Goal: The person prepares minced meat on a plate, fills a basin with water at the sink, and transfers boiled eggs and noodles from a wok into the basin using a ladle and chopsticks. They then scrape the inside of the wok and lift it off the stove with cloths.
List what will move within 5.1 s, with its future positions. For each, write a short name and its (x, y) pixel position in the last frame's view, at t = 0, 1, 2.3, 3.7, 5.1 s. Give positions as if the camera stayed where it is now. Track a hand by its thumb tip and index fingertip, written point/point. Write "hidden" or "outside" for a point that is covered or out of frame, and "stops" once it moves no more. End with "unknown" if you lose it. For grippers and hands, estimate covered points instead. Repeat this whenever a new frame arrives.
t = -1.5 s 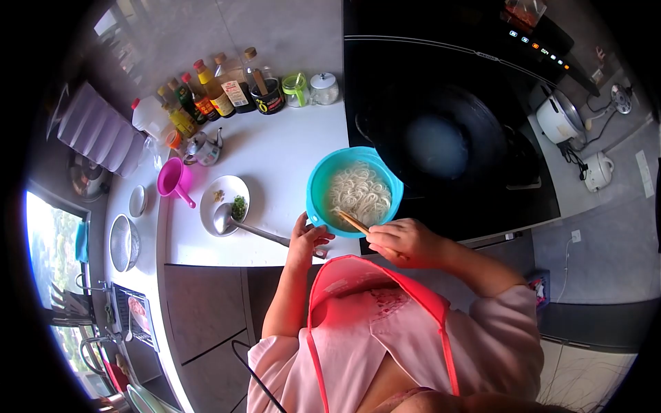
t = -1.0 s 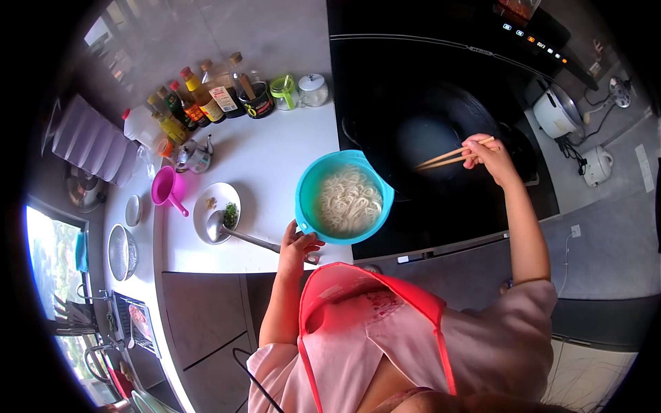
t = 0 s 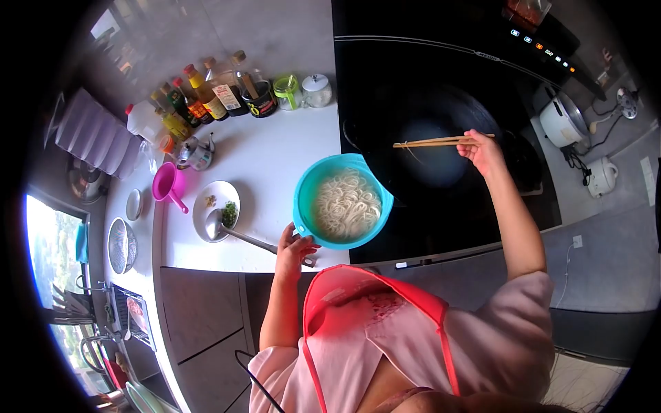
pair of wooden chopsticks: (442, 141) (464, 145) (434, 141) (485, 141) (487, 143)
right hand: (472, 129)/(466, 134) (478, 131)/(474, 135) (477, 120)/(468, 126) (500, 126)/(495, 129) (501, 127)/(497, 127)

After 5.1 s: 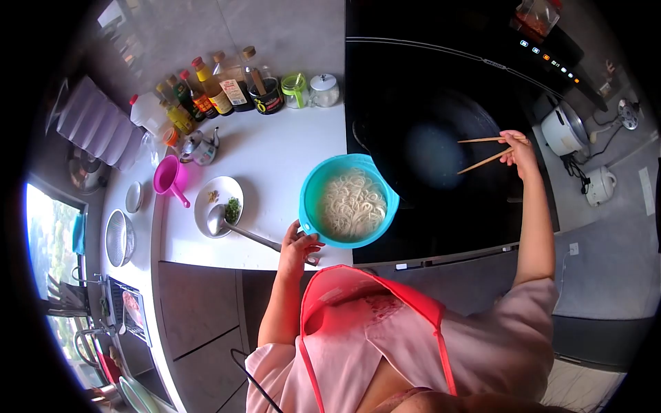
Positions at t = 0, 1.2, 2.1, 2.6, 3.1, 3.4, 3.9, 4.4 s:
turquoise plastic basin: (348, 201) (349, 201) (343, 200) (298, 184) (277, 168) (275, 166) stops
pair of wooden chopsticks: (492, 149) (452, 148) (442, 146) (449, 139) (447, 167) (403, 155) (270, 166) (269, 171)
left hand: (313, 235)/(309, 220) (313, 235)/(311, 225) (322, 232)/(323, 226) (279, 216)/(283, 206) (262, 199)/(265, 189) (260, 197)/(267, 198) (256, 238)/(266, 230) (236, 271)/(243, 261)
right hand: (506, 134)/(502, 134) (483, 134)/(472, 135) (474, 129)/(466, 135) (484, 131)/(475, 131) (480, 158)/(473, 162) (456, 145)/(445, 148) (293, 163)/(292, 160) (296, 150)/(297, 156)

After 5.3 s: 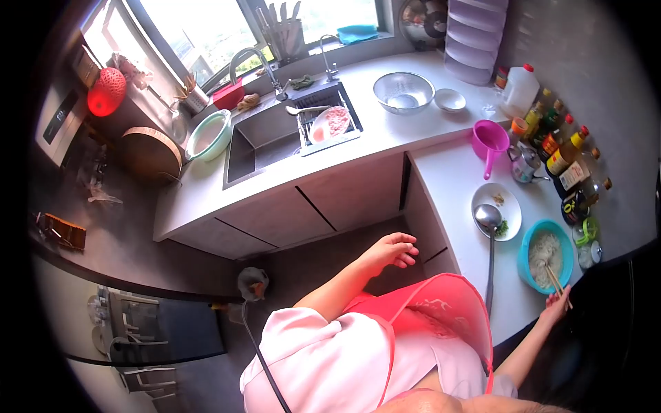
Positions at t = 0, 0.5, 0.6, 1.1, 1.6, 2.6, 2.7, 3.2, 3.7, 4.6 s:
white plate of minced meat: (329, 126) (329, 126) (329, 126) (328, 126) (331, 128) (292, 112) (288, 112) (299, 111) (333, 125) (330, 131)
white dish brush: (306, 109) (306, 109) (306, 109) (306, 109) (306, 109) (306, 109) (306, 109) (306, 109) (306, 109) (293, 98)
left hand: (410, 246)/(414, 242) (307, 155)/(313, 151) (297, 142)/(302, 138) (323, 125)/(323, 124) (340, 122)/(328, 118) (294, 103)/(288, 105) (290, 104)/(286, 106) (303, 103)/(294, 103) (310, 113)/(310, 112) (287, 99)/(291, 96)
right hand: (570, 287)/(561, 290) (439, 185)/(438, 187) (381, 143)/(380, 148) (345, 119)/(350, 126) (346, 124)/(347, 126) (299, 105)/(302, 102) (294, 105)/(295, 101) (307, 104)/(309, 100) (348, 118)/(347, 121) (350, 126)/(351, 129)

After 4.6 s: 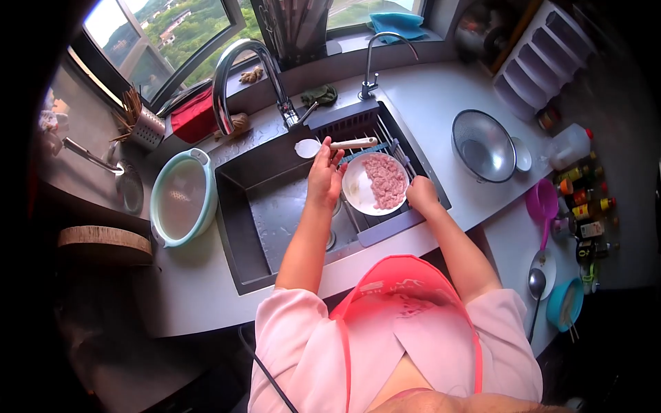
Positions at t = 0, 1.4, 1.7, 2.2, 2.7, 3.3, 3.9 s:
white dish brush: (336, 146) (312, 224) (357, 232) (536, 332) (562, 386) (567, 357) (557, 374)
long metal ladle: (536, 305) (536, 305) (536, 305) (536, 305) (531, 318) (539, 322) (532, 313)
left hand: (325, 147)/(329, 140) (299, 230)/(303, 218) (365, 249)/(365, 232) (520, 350)/(522, 335) (535, 338)/(526, 336) (538, 340)/(535, 337) (526, 340)/(524, 325)
right hand: (412, 185)/(413, 188) (415, 174)/(423, 174) (391, 265)/(392, 254) (530, 370)/(534, 366) (557, 399)/(560, 397) (570, 373)/(573, 367) (565, 392)/(568, 385)

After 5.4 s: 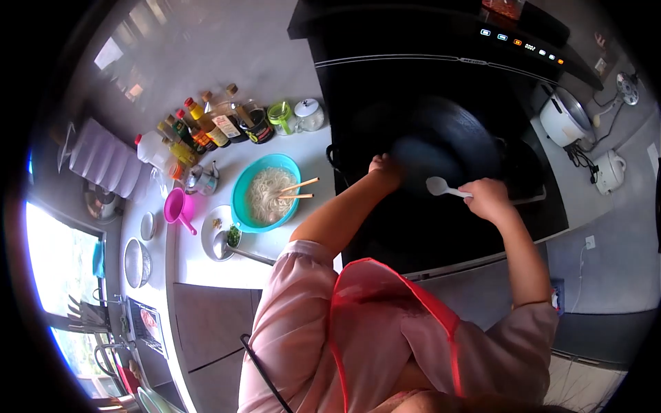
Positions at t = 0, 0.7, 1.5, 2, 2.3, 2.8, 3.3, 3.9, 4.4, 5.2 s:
white dish brush: (450, 190) (413, 170) (431, 159) (443, 182) (448, 184) (438, 168) (405, 154) (457, 140) (458, 175) (446, 142)
long metal ladle: (248, 255) (260, 258) (243, 266) (318, 204) (362, 198) (381, 198) (360, 173) (361, 183) (389, 186) (361, 182)
left hand: (390, 178)/(396, 172) (288, 261)/(284, 259) (276, 281)/(267, 275) (297, 263)/(298, 244) (339, 228)/(342, 213) (370, 216)/(375, 217) (346, 209)/(349, 190) (350, 207)/(354, 212) (379, 203)/(383, 209) (351, 209)/(356, 210)
right hand: (469, 199)/(463, 191) (432, 180)/(424, 171) (452, 169)/(445, 165) (463, 188)/(455, 186) (467, 189)/(461, 188) (457, 178)/(450, 175) (417, 166)/(413, 157) (480, 154)/(470, 150) (479, 184)/(471, 178) (462, 159)/(454, 151)

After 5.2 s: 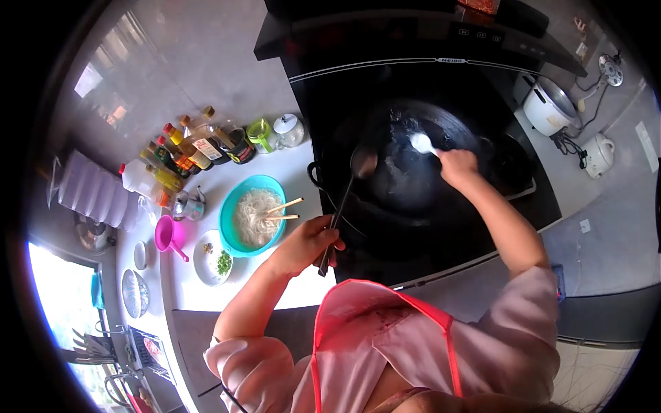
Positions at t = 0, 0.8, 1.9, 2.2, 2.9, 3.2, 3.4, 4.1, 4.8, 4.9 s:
white dish brush: (429, 148) (412, 166) (382, 196) (440, 169) (435, 191) (397, 150) (444, 162) (386, 190) (448, 186) (449, 171)
long metal ladle: (344, 203) (372, 199) (342, 174) (341, 180) (334, 191) (330, 188) (330, 194) (333, 195) (353, 205) (356, 206)
left hand: (336, 232)/(342, 231) (358, 208)/(365, 213) (325, 227)/(324, 194) (321, 231)/(320, 201) (308, 242)/(305, 207) (303, 243)/(302, 206) (304, 247)/(302, 211) (311, 249)/(307, 213) (325, 255)/(326, 226) (326, 256)/(328, 229)
right hand: (447, 164)/(438, 156) (430, 177)/(421, 169) (412, 205)/(398, 196) (463, 168)/(452, 163) (457, 195)/(449, 192) (416, 160)/(415, 155) (462, 167)/(457, 164) (413, 198)/(414, 194) (471, 185)/(469, 182) (471, 175)/(468, 172)

